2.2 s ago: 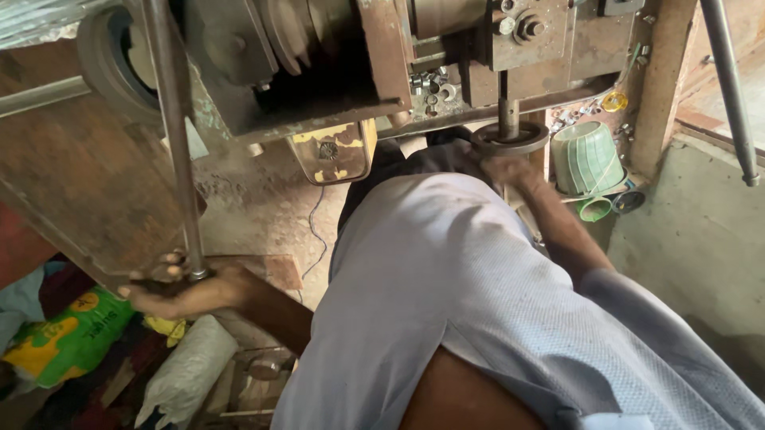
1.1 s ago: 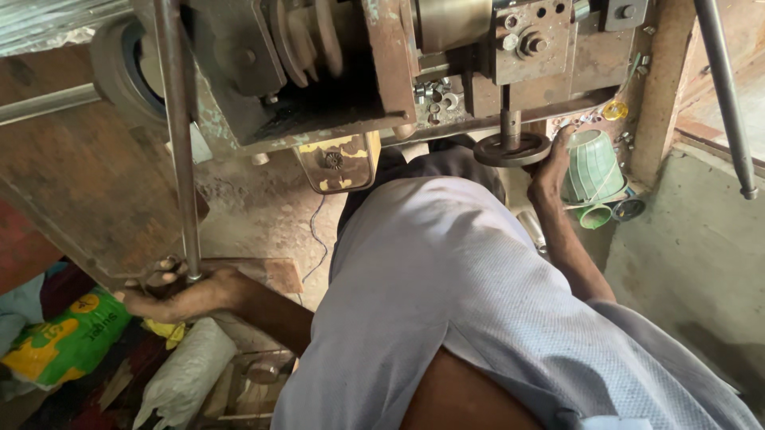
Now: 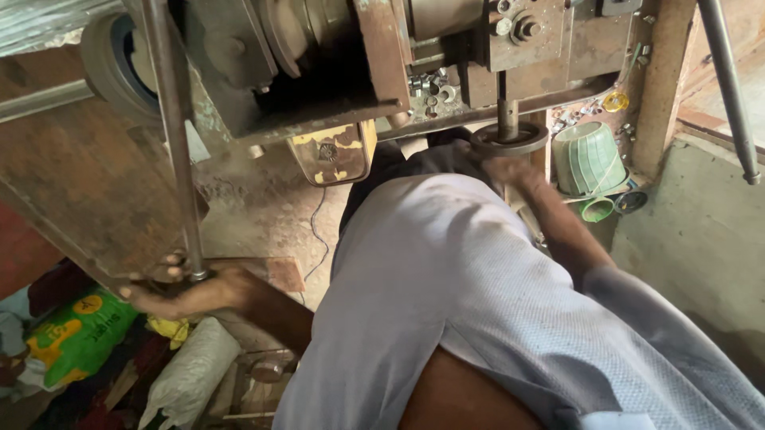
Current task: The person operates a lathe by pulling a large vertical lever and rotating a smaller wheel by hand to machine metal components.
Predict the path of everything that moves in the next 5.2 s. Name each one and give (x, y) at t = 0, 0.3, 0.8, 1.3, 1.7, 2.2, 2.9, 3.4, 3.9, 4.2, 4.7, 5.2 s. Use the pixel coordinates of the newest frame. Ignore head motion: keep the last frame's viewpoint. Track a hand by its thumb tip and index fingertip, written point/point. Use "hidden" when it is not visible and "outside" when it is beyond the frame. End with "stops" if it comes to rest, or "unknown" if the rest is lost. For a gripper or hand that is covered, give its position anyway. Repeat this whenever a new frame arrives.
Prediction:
left hand: (132, 297)/(116, 274) (126, 301)/(123, 272) (129, 302)/(134, 277) (127, 298)/(147, 280) (130, 300)/(125, 272) (180, 271)/(137, 291) (119, 305)/(144, 289) (126, 299)/(146, 280) (133, 295)/(134, 273) (126, 296)/(127, 273) (139, 301)/(141, 275) (124, 296)/(130, 276)
right hand: (480, 156)/(480, 160) (490, 154)/(484, 162) (499, 168)/(493, 173) (578, 123)/(534, 125) (490, 155)/(492, 162) (479, 153)/(486, 155) (488, 162)/(487, 158) (579, 126)/(533, 129) (543, 141)/(516, 152) (531, 146)/(525, 146) (492, 142)/(482, 144) (488, 168)/(485, 167)

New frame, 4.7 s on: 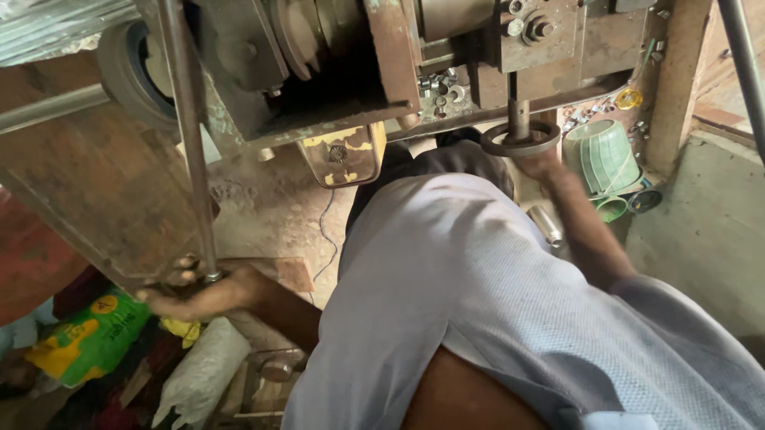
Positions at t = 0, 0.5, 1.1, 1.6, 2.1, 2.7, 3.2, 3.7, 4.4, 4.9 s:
left hand: (145, 300)/(147, 274) (130, 295)/(136, 275) (138, 295)/(143, 278) (139, 293)/(144, 271) (195, 274)/(166, 295) (134, 299)/(150, 279) (143, 300)/(157, 281) (144, 299)/(157, 281) (193, 263)/(156, 292) (133, 300)/(143, 276)
right hand: (496, 141)/(486, 143) (491, 167)/(489, 166) (586, 119)/(539, 123) (490, 151)/(487, 156) (513, 147)/(509, 146) (502, 154)/(494, 149) (592, 125)/(556, 126) (593, 121)/(536, 130) (489, 150)/(489, 148) (539, 157)/(526, 151)

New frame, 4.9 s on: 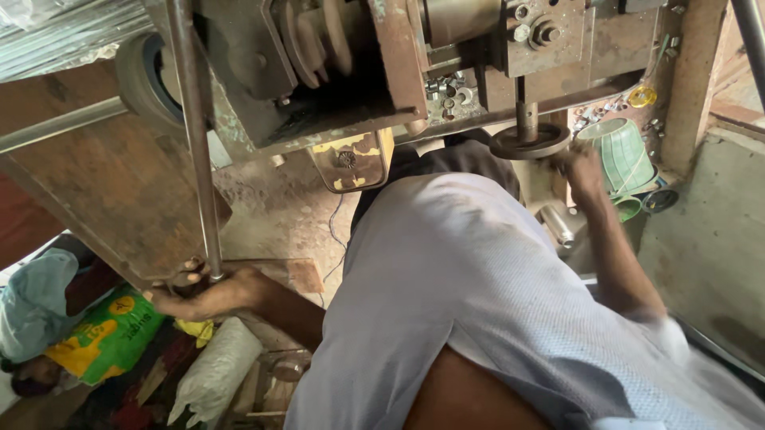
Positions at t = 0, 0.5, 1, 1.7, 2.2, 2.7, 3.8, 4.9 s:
left hand: (141, 299)/(151, 275) (143, 296)/(165, 282) (147, 301)/(158, 277) (157, 291)/(152, 268) (142, 299)/(146, 272) (145, 298)/(150, 270) (149, 299)/(154, 271) (140, 300)/(154, 272)
right hand: (545, 156)/(532, 150) (589, 122)/(549, 127) (594, 115)/(542, 122) (533, 189)/(517, 178) (491, 164)/(489, 160) (544, 145)/(522, 162) (498, 151)/(503, 168) (508, 147)/(504, 147)

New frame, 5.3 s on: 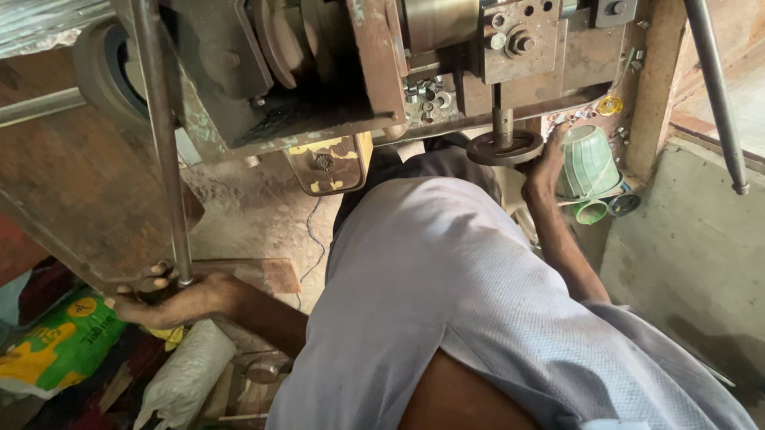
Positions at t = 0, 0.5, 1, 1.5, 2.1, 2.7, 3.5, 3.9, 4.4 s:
long steel lever: (165, 139) (166, 139) (164, 137) (175, 140) (167, 134) (169, 137) (175, 133) (183, 143) (201, 163)
small metal handwheel: (504, 147) (506, 143) (507, 138) (509, 138) (509, 142) (510, 142) (512, 143) (502, 141) (489, 142)
left hand: (115, 305)/(131, 281) (116, 309)/(133, 281) (118, 302)/(111, 272) (140, 312)/(134, 282) (121, 304)/(122, 273) (120, 304)/(132, 276) (124, 294)/(123, 272) (144, 288)/(147, 270) (219, 246)/(212, 250)
right hand: (567, 130)/(526, 133) (568, 120)/(516, 132) (511, 142)/(505, 145) (511, 148)/(505, 145) (487, 169)/(483, 172) (576, 121)/(525, 128) (506, 189)/(490, 187) (487, 170)/(497, 154) (525, 139)/(549, 131)

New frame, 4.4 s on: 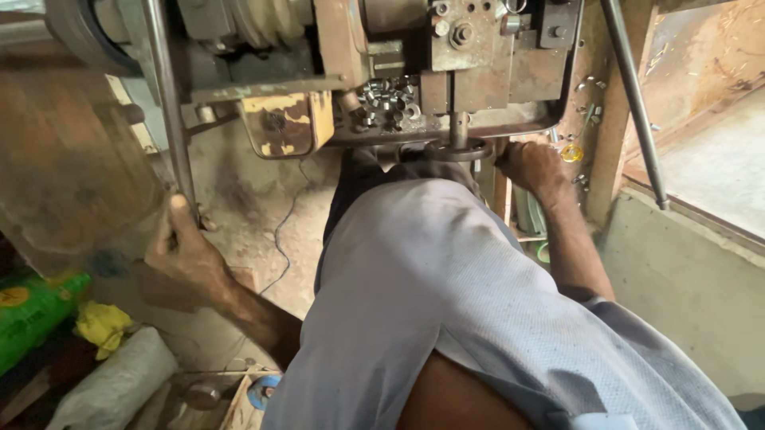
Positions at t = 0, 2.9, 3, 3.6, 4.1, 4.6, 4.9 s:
long steel lever: (171, 113) (198, 115) (197, 114) (195, 112) (197, 117) (200, 115) (192, 108)
left hand: (171, 202)/(162, 209) (206, 168)/(205, 165) (206, 168)/(205, 165) (204, 167)/(204, 165) (204, 169)/(204, 166) stops

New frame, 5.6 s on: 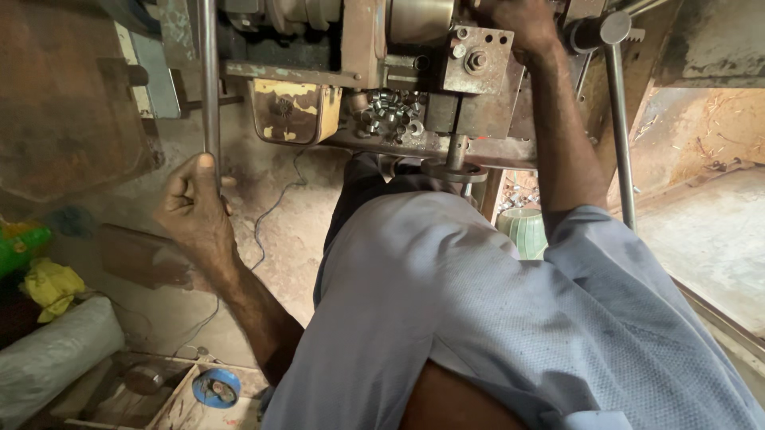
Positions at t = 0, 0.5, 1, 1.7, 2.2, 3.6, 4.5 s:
long steel lever: (210, 86) (214, 88) (216, 93) (215, 90) (203, 104) (198, 90) (185, 122)
left hand: (205, 157)/(208, 156) (208, 160)/(212, 158) (208, 158)/(210, 157) (209, 167)/(211, 164) (228, 190)/(216, 164) (207, 189)/(194, 138) (195, 216)/(211, 144)
right hand: (483, 3)/(477, 7) outside/(489, 7) outside (568, 67)/(555, 64) (394, 131)/(391, 102) (405, 61)/(402, 49) (398, 252)/(410, 236)

